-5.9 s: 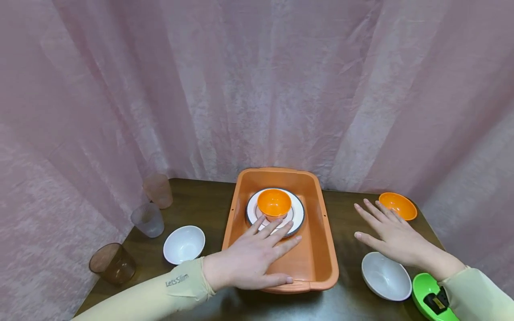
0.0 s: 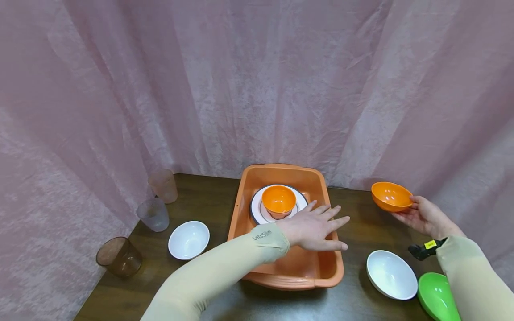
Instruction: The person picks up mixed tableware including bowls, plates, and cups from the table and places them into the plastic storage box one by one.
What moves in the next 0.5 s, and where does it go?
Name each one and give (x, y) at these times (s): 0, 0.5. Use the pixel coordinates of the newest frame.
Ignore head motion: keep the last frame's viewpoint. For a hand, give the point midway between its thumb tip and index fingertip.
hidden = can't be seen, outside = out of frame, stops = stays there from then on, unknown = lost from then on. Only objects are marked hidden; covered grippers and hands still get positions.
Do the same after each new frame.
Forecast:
orange plastic bowl: (392, 197) (379, 193)
left hand: (345, 232) (326, 222)

